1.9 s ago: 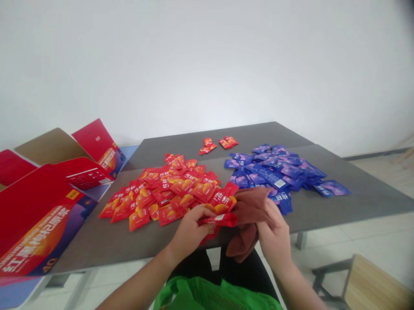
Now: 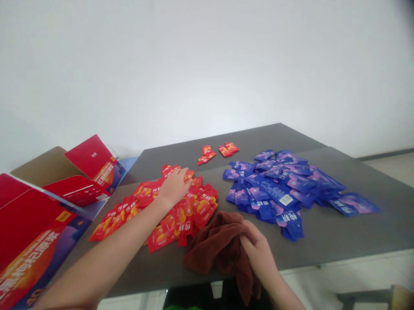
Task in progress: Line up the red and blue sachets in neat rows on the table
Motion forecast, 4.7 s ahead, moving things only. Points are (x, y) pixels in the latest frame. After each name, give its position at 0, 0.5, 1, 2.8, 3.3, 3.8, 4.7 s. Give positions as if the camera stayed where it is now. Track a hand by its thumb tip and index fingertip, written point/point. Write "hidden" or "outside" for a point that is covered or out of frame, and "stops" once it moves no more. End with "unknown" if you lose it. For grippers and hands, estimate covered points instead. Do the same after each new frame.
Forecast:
brown cloth: (221, 248) (222, 248) (223, 249) hidden (221, 242) (238, 249) (251, 267)
bunch of red sachets: (206, 155) (206, 155) (206, 155) (209, 150) (208, 156) (207, 181) (205, 286)
left hand: (189, 179)/(188, 171) (198, 178)/(200, 172) (195, 221)/(203, 208) (212, 149)/(209, 149) (207, 159)/(204, 163) (229, 255)/(221, 255) (220, 265)/(224, 273)
right hand: (240, 236)/(232, 223) (242, 244)/(232, 227) (243, 243)/(234, 227) unknown

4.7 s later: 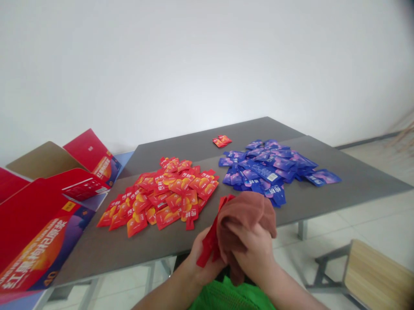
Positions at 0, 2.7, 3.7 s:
brown cloth: (246, 220) hidden (220, 214)
bunch of red sachets: (212, 236) (177, 173) hidden
left hand: (222, 225)/(225, 230) (180, 180)/(174, 171) (201, 193)/(202, 181)

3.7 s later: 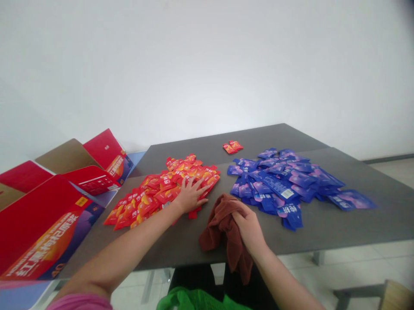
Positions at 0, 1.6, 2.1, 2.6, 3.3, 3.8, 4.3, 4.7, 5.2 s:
brown cloth: (225, 229) hidden (235, 227) (214, 244) (228, 228) (221, 201) (226, 205) (227, 207) (226, 209)
bunch of red sachets: (233, 147) (228, 141) (216, 190) (198, 216) (192, 200) (188, 190) (185, 183) (201, 204) (196, 216)
left hand: (207, 200)/(209, 187) (228, 136)/(228, 138) (210, 190)/(215, 184) (206, 209)/(210, 211) (202, 201)/(200, 195) unknown

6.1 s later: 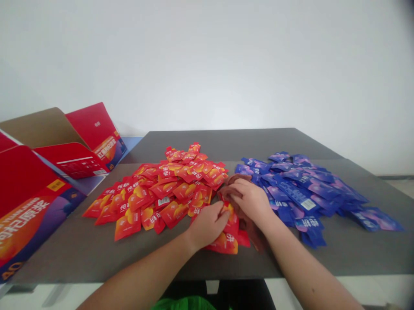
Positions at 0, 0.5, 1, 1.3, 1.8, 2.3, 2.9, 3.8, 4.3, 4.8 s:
brown cloth: (243, 211) (248, 220) (245, 211) (239, 209) (241, 214) (241, 211) (235, 229) (233, 241) (242, 176) (249, 129)
bunch of red sachets: (228, 231) (224, 207) (210, 200) (197, 199) (212, 201) (211, 198) (211, 203) (198, 188) (198, 185) (201, 186)
left hand: (229, 212)/(229, 217) (222, 199)/(222, 194) (205, 185)/(206, 184) (186, 172)/(200, 178) (217, 195)/(219, 193) (208, 190)/(213, 187) (213, 186)/(213, 184) (184, 174)/(185, 168) (187, 176)/(189, 172) (192, 177)/(192, 174)
right hand: (231, 193)/(225, 194) (236, 185)/(230, 179) (241, 180)/(236, 179) (238, 182)/(234, 180) (237, 181)/(233, 180) (243, 179)/(241, 178) (221, 216)/(217, 216) (222, 229)/(215, 233) unknown

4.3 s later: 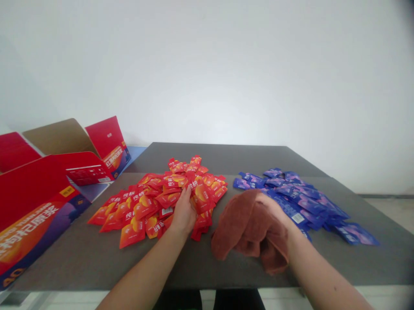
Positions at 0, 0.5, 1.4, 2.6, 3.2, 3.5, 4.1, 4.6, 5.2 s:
brown cloth: (240, 189) (247, 146) (244, 154) stops
bunch of red sachets: (201, 196) (203, 197) (199, 205) hidden hidden hidden hidden hidden hidden
left hand: (191, 187)/(193, 184) (196, 189)/(196, 186) (199, 209)/(189, 190) (144, 226)/(138, 211) (255, 216)/(245, 197) (267, 212)/(254, 195) (267, 195)/(255, 181) (272, 196)/(266, 191) (191, 227)/(191, 210)

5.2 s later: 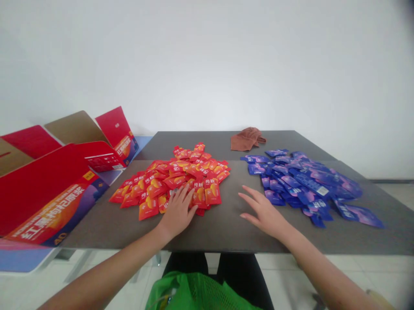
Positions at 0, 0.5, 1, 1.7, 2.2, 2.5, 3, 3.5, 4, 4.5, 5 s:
red sachet: (212, 190) (235, 201) (243, 204) (240, 205) (240, 205) (240, 205) (240, 205) (240, 205) (246, 202) (245, 211) (243, 215)
red sachet: (198, 194) (223, 206) (233, 207) (233, 203) (231, 209) (231, 209) (231, 209) (231, 209) (235, 206) (235, 214) (234, 216)
red sachet: hidden (209, 197) (216, 202) (221, 208) (220, 206) (228, 200) hidden hidden hidden hidden hidden
red sachet: hidden hidden hidden (211, 211) (203, 215) (205, 218) (213, 208) (217, 214) (216, 210) (215, 210) (217, 215)
left hand: (195, 206)/(195, 192) (221, 228)/(223, 209) (215, 231)/(218, 213) (211, 228)/(215, 213) (197, 230)/(204, 215) (205, 233)/(207, 214) (217, 213)/(223, 199) (206, 219)/(206, 208) (224, 231)/(231, 218) (237, 245)/(238, 228) (188, 205)/(188, 193)
right hand: (243, 213)/(238, 195) (230, 223)/(223, 208) (238, 222)/(233, 208) (226, 233)/(223, 213) (218, 227)/(214, 220) (230, 200)/(228, 200) (236, 197)/(225, 194) (216, 230)/(212, 218) (244, 216)/(243, 206) (246, 233)/(242, 222) (245, 233)/(246, 219)

